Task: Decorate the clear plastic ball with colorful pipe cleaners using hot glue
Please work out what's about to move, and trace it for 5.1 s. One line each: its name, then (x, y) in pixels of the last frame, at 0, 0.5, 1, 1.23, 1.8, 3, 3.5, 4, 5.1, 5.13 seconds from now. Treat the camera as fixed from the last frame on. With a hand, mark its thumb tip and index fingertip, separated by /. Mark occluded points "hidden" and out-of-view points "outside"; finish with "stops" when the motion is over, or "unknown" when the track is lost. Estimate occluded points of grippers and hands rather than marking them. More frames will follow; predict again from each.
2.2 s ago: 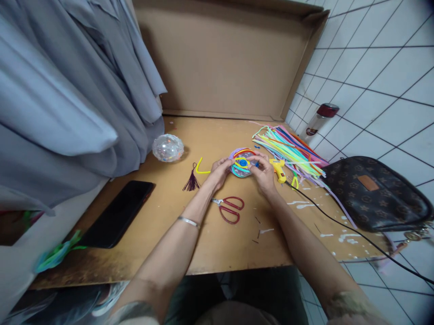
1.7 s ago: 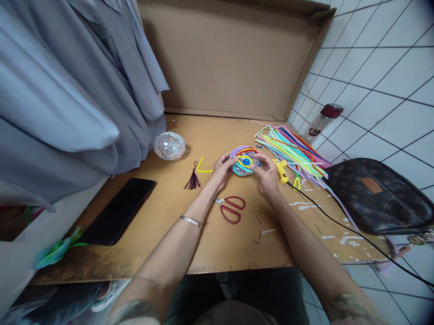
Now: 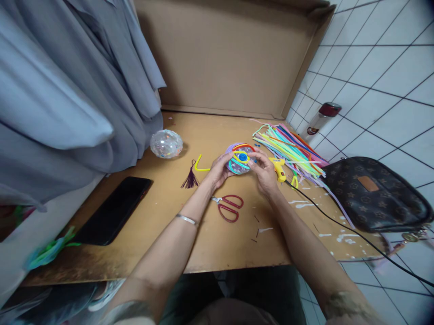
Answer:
plastic ball decorated with pipe cleaners: (241, 159) (241, 159) (235, 152) (235, 154) (239, 157) (229, 153) (235, 160) stops
yellow hot glue gun: (279, 168) (279, 168) (279, 168) (279, 168) (279, 168) (279, 168) (274, 163) (279, 150) (265, 153) (265, 153)
left hand: (235, 152)/(236, 154) (235, 152)/(236, 155) (236, 154)/(225, 143) (239, 159)/(227, 142) (246, 166)/(234, 143) (231, 151)/(222, 142) (240, 164)/(229, 145) stops
right hand: (247, 162)/(249, 156) (247, 162)/(249, 156) (245, 164)/(251, 151) (249, 162)/(255, 150) (245, 162)/(253, 151) (283, 149)/(279, 149) (268, 166)/(281, 167) (273, 157)/(284, 156) (265, 162)/(271, 153) (265, 162)/(271, 153)

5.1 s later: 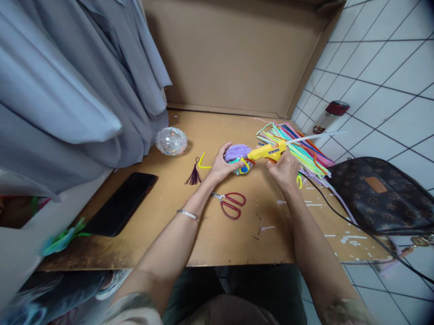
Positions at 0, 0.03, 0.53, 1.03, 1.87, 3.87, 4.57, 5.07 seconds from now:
yellow hot glue gun: (269, 152) (269, 152) (269, 152) (270, 152) (277, 160) (283, 168) stops
left hand: (244, 164)/(233, 143) (244, 164)/(233, 143) (245, 164)/(233, 143) (245, 164)/(232, 143) (233, 148)/(228, 144) (240, 153)/(234, 148) (238, 155)/(232, 150) (230, 149)/(235, 151)
right hand: (268, 161)/(275, 152) (268, 161)/(275, 152) (269, 160)/(274, 156) (270, 161)/(274, 158) (275, 165)/(285, 163) (247, 164)/(243, 157) (245, 165)/(242, 157) (246, 163)/(251, 146)

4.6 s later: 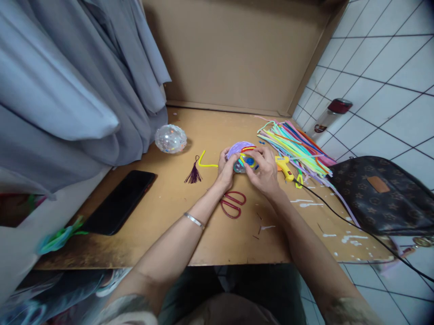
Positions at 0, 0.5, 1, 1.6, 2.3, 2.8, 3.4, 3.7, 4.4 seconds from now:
plastic ball decorated with pipe cleaners: (242, 156) (242, 154) (242, 154) (244, 157) (246, 158) (247, 158) (251, 159) (247, 155) (245, 154)
left hand: (239, 153)/(233, 148) (231, 147)/(235, 149) (233, 148)/(232, 148) (241, 155)/(233, 147) (244, 157)/(237, 150) (243, 155)/(238, 150) (248, 159)/(240, 154) (235, 148)/(241, 151) (235, 149)/(237, 150)
right hand: (246, 163)/(243, 155) (247, 161)/(252, 144) (247, 163)/(246, 151) (246, 161)/(251, 152) (249, 160)/(255, 155) (251, 160)/(256, 154) (251, 161)/(258, 147) (249, 160)/(260, 141) (251, 158)/(252, 151)

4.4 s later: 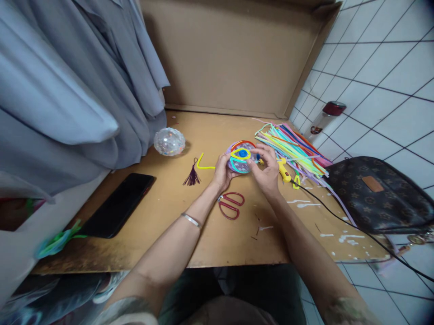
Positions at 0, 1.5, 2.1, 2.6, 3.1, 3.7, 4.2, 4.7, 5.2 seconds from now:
left hand: (233, 151)/(235, 152) (241, 156)/(232, 153) (240, 156)/(233, 153) (240, 157)/(233, 154) (242, 158)/(234, 154) (242, 158)/(234, 154) (243, 158)/(234, 153) (231, 150)/(230, 152) (232, 150)/(233, 150)
right hand: (248, 160)/(249, 153) (255, 156)/(253, 158) (255, 156)/(253, 158) (255, 157)/(253, 160) (255, 157)/(254, 161) (255, 157)/(254, 161) (256, 157)/(255, 162) (257, 152)/(257, 149) (250, 156)/(255, 147)

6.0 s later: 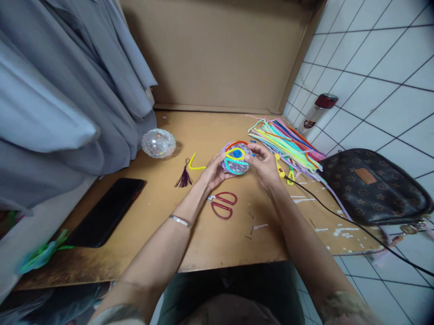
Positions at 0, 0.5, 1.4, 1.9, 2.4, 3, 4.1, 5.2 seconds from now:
left hand: (228, 152)/(230, 153) (230, 154)/(230, 154) (232, 163)/(228, 156) (232, 163)/(229, 155) (231, 163)/(229, 155) (231, 163)/(229, 155) (228, 159)/(225, 152) (225, 161)/(223, 153)

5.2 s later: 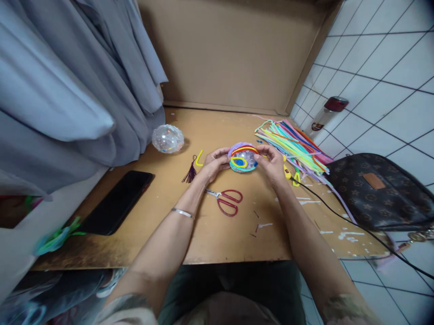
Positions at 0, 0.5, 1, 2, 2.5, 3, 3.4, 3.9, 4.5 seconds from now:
short purple pipe cleaner piece: hidden hidden hidden hidden hidden hidden hidden (234, 139) (250, 149)
left hand: (232, 159)/(230, 152) (227, 154)/(225, 151) (226, 155)/(226, 152) (226, 164)/(228, 162) (230, 163)/(233, 160) (227, 161)/(230, 157) (229, 161)/(233, 161) (233, 137)/(233, 137) (245, 152)/(247, 154)
right hand: (253, 156)/(256, 150) (258, 155)/(260, 149) (254, 157)/(257, 150) (240, 164)/(248, 147) (245, 167)/(255, 154) (245, 167)/(255, 154) (246, 167)/(255, 153) (243, 161)/(246, 146) (252, 152)/(246, 153)

